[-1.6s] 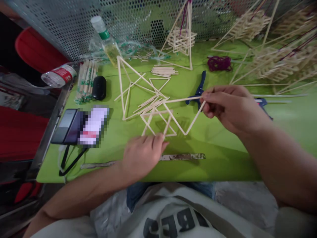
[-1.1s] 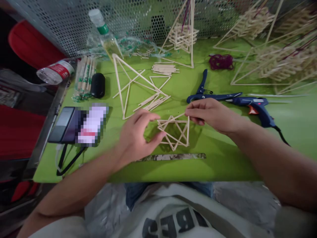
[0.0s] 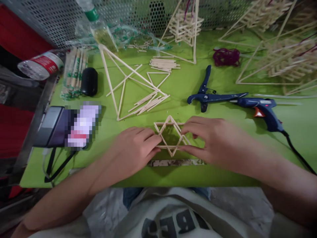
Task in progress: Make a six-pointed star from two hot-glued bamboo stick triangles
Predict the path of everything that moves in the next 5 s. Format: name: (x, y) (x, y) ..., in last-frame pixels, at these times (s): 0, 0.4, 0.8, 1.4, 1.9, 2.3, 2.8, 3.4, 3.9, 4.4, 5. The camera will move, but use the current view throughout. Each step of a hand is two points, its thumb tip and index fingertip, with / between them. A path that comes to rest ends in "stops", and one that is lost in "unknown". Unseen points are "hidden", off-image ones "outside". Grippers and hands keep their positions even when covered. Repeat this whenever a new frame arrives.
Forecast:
bamboo stick triangle: (171, 137) (171, 138) (171, 138) (171, 138) (172, 139) (172, 139) (171, 138) (165, 128) stops
six-pointed bamboo stick star: (171, 136) (172, 137) (172, 137) (172, 137) (173, 138) (173, 137) (172, 136) (166, 127) (166, 127) (165, 128) (166, 126)
left hand: (156, 146)/(158, 144) (152, 146)/(156, 148) (152, 145)/(159, 145) (157, 146)/(164, 134) (161, 148)/(162, 142) (164, 152)/(164, 139) (160, 149)/(151, 144) (153, 138)/(145, 139) (155, 141)/(145, 135) (152, 147)/(135, 143) (154, 142)/(144, 132)
right hand: (180, 145)/(181, 138) (182, 146)/(180, 143) (183, 148)/(187, 145) (188, 155)/(198, 150) (186, 149)/(194, 150) (186, 150)/(193, 150) (185, 147)/(192, 145) (179, 137)/(185, 138) (182, 140)/(189, 137) stops

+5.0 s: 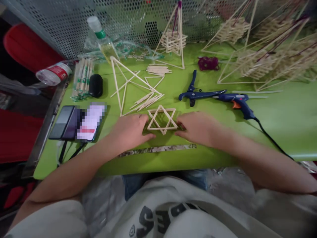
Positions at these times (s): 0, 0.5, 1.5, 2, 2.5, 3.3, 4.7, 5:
bamboo stick triangle: (162, 121) (161, 123) (158, 125) stops
six-pointed bamboo stick star: (162, 120) (162, 122) (159, 124) stops
dark blue cutting pliers: (192, 95) (192, 95) (192, 95) (192, 95) (192, 95) (192, 95) (188, 88) (186, 89)
left hand: (153, 134)/(144, 126) (152, 133)/(148, 130) (153, 133)/(144, 131) (153, 132)/(145, 129) (151, 132)/(144, 130) (152, 132)/(144, 131) (146, 138)/(140, 128) (145, 140)/(137, 130)
right hand: (176, 130)/(181, 128) (176, 131)/(178, 132) (167, 132)/(172, 134) (169, 132)/(174, 134) (166, 133)/(171, 134) (166, 133)/(171, 134) (197, 87)/(198, 85) (243, 91)/(248, 95)

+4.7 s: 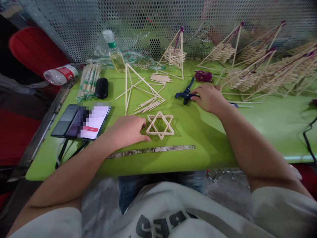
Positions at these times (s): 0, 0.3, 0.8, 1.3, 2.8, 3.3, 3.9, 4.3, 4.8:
blue hot glue gun: (234, 105) (234, 105) (245, 104) (197, 93) (188, 118) (193, 117) (181, 116) (179, 117) (182, 118)
left hand: (149, 139)/(143, 130) (148, 140)/(140, 131) (149, 140)/(140, 131) (152, 139)/(145, 126) (152, 140)/(157, 121) (153, 141)/(153, 124) (152, 141)/(146, 139) (147, 139)/(145, 137) (147, 140)/(144, 137)
right hand: (195, 95)/(196, 93) (233, 100)/(238, 104) (237, 109)/(238, 114) (197, 99)/(187, 102) (181, 126)/(180, 129) (185, 126)/(180, 129) (175, 123)/(172, 126) (171, 123)/(170, 128) (173, 124)/(169, 128)

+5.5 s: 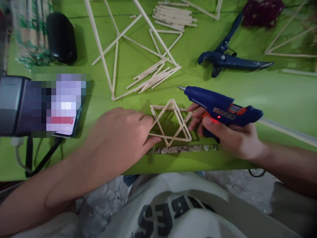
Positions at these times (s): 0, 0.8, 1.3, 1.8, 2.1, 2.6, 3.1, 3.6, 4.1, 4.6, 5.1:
blue hot glue gun: (223, 109) (233, 108) (233, 115) (229, 116) (223, 116) (228, 114) (225, 113) (217, 112) (215, 110) (212, 110) (212, 111)
left hand: (151, 135)/(143, 131) (150, 134)/(141, 133) (152, 135)/(141, 135) (150, 135)/(141, 135) (151, 135)/(143, 134) (150, 139)/(141, 132) (133, 112)/(141, 106) (139, 111)/(149, 108) (139, 110)/(149, 107) (141, 111)/(149, 109) (144, 112)/(150, 110)
right hand: (200, 119)/(194, 118) (210, 115)/(197, 115) (210, 125)/(199, 123) (211, 129)/(195, 121) (207, 129)/(189, 123) (212, 126)/(195, 121) (216, 123)/(198, 123) (210, 121)/(202, 132) (208, 119)/(207, 135) (205, 121)/(209, 134) unknown

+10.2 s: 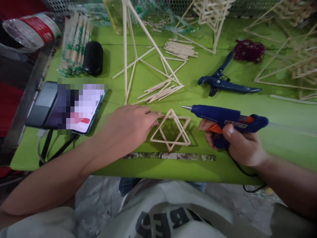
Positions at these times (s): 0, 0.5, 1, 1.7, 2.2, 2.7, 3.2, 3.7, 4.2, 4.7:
blue hot glue gun: (231, 120) (260, 103) (302, 79) (224, 117) (224, 118) stops

